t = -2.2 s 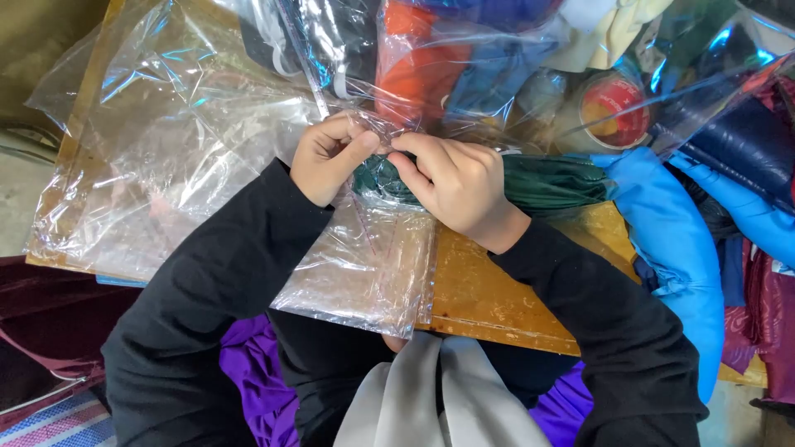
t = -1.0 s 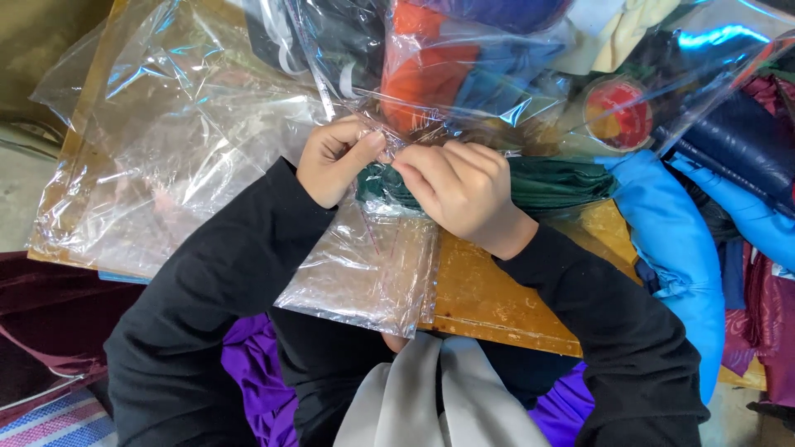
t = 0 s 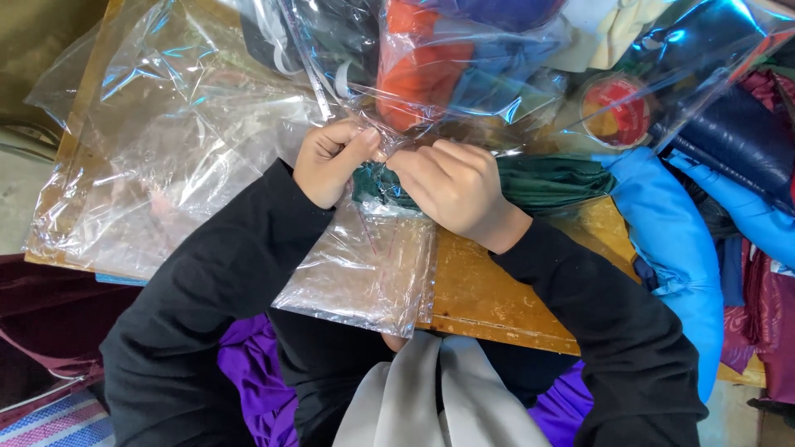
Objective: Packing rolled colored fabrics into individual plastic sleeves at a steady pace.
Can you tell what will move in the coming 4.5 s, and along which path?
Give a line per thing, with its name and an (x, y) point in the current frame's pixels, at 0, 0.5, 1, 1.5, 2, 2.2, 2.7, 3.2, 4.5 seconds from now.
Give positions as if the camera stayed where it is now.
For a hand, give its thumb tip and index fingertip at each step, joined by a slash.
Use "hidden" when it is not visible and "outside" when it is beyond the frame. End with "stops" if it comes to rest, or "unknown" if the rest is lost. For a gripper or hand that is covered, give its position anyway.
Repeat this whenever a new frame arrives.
dark green fabric roll with white band: (484, 181) (484, 181) (484, 181) (484, 181) (469, 186) (476, 194) (479, 196) stops
clear plastic sleeve: (559, 81) (557, 81) (554, 83) (530, 92) (506, 105) (496, 115) (492, 129) (492, 131) (492, 135)
left hand: (376, 137)/(377, 164) (376, 139)/(377, 165) (377, 135)/(384, 159) (352, 115)/(363, 120) (369, 181)/(352, 158) (377, 196)/(361, 173) (378, 207)/(378, 199) (393, 211)/(387, 202) (380, 202)/(376, 210)
right hand: (399, 155)/(389, 159) (396, 160)/(391, 162) (401, 153)/(400, 150) (404, 145)/(404, 147) (396, 163)/(398, 166) (403, 166)/(407, 168) (430, 223)/(421, 210) (430, 223)/(408, 224) (419, 221)/(404, 227)

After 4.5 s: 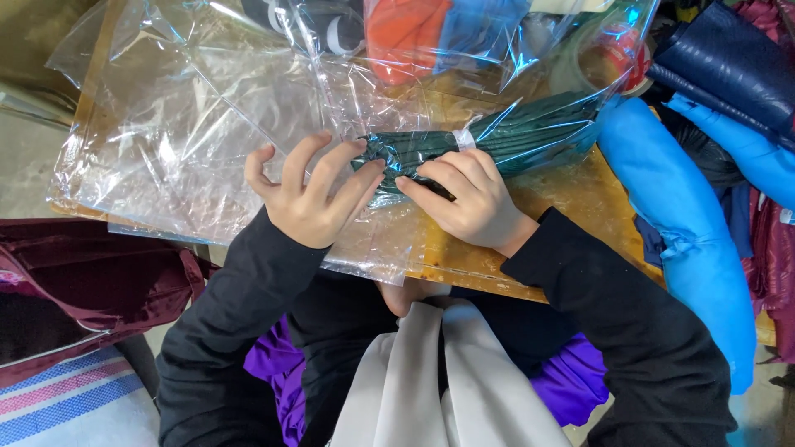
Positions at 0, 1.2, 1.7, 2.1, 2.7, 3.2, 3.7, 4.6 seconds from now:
left hand: (375, 156)/(371, 165) (389, 186)/(364, 171) (385, 176)/(375, 163) (384, 177)/(361, 165) (382, 176)/(362, 164) (386, 174)/(371, 177) (417, 175)/(408, 176) (411, 169)/(405, 165)
right hand: (413, 174)/(398, 181) (412, 176)/(406, 174) (405, 171)/(405, 165) (379, 162)/(386, 165) (392, 155)/(400, 161) (403, 180)/(414, 163) (421, 177)/(423, 176) (420, 171)/(423, 176)

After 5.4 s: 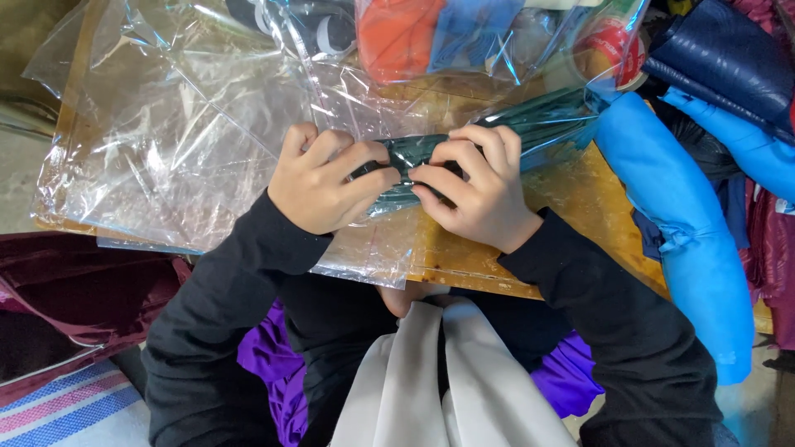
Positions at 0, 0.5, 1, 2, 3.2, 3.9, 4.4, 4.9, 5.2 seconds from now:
dark green fabric roll with white band: (478, 147) (481, 148) (480, 148) (476, 150) (480, 159) (481, 165) (475, 170) (476, 169) (472, 154)
clear plastic sleeve: (478, 81) (478, 83) (477, 83) (481, 82) (486, 84) (495, 90) (488, 94) (537, 96) (542, 83)
left hand: (383, 163)/(385, 175) (368, 164)/(391, 175) (371, 169)/(387, 175) (362, 139)/(354, 139) (373, 169)/(366, 173) (372, 177)/(365, 180) (330, 108)/(261, 77) (361, 80)/(282, 32) (351, 80)/(257, 11)
right hand: (410, 178)/(417, 176) (421, 180)/(418, 173) (422, 179)/(419, 174) (404, 182)/(405, 163) (392, 183)/(399, 190) (425, 179)/(420, 177) (591, 85)/(695, 19) (602, 175)/(641, 114) (759, 67)/(755, 21)

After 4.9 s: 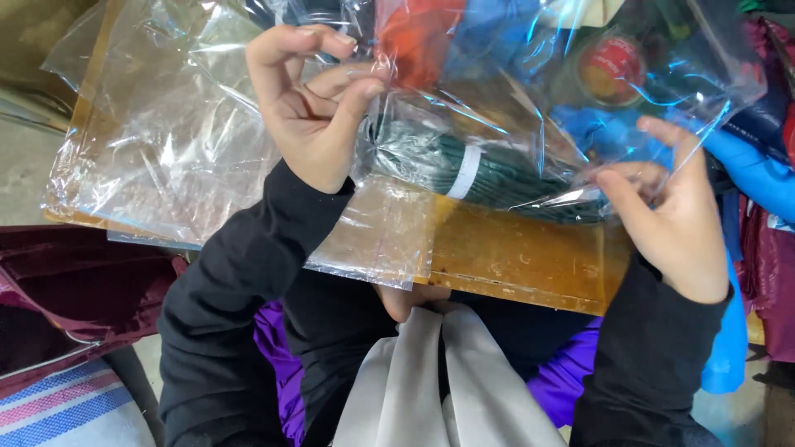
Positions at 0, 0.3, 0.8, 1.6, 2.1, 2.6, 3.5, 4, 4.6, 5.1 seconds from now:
dark green fabric roll with white band: (482, 175) (478, 160) (478, 176) (517, 181) (521, 203) (529, 205) (531, 208) (536, 211) (531, 210) (525, 212)
clear plastic sleeve: (547, 106) (552, 93) (588, 111) (617, 120) (616, 133) (618, 136) (620, 136) (623, 140) (615, 139) (613, 139)
left hand: (377, 84)/(306, 35) (365, 84)/(281, 14) (393, 160)/(315, 32) (414, 170)/(422, 111) (427, 180)/(423, 134) (434, 168)/(445, 143) (447, 177)/(443, 169) (422, 150)/(438, 110) (432, 179)/(441, 126) (435, 188)/(445, 132)
right hand: (604, 184)/(643, 127) (757, 86)/(754, 43) (567, 133)/(555, 127) (566, 129)/(553, 109) (570, 142)/(563, 103) (702, 129)/(686, 114) unknown

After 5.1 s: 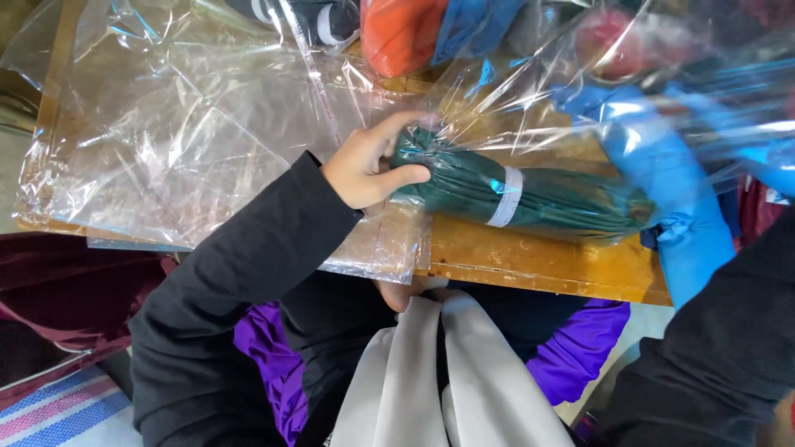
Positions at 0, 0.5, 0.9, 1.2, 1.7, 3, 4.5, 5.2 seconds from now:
dark green fabric roll with white band: (515, 196) (409, 243) (402, 248) (402, 248) (406, 246) (411, 244) (414, 248) (407, 253)
clear plastic sleeve: (602, 118) (555, 193) (536, 212) (528, 228) (531, 228) (562, 245) (545, 264) (544, 268)
left hand: (423, 177)/(430, 117) (371, 142)/(381, 146) (375, 141)/(381, 150) (395, 142)/(415, 119) (399, 136)/(416, 119) (398, 133)/(422, 99) (441, 113)/(456, 100) (456, 123)/(458, 128)

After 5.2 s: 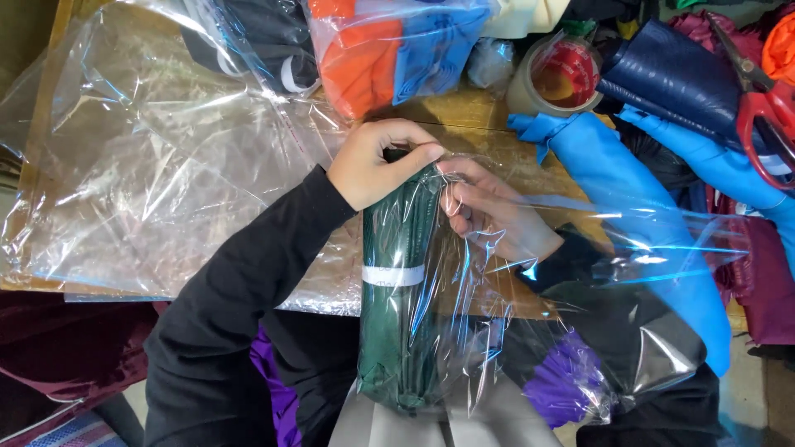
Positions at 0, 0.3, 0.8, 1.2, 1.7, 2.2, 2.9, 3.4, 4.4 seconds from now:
right hand: (461, 186)/(438, 161) (459, 189)/(440, 171) (449, 187)/(425, 169) (450, 187)/(429, 167) (446, 185)/(433, 173) (444, 185)/(428, 167) (441, 180)/(436, 179) (439, 180)/(441, 182) (443, 183)/(434, 181)

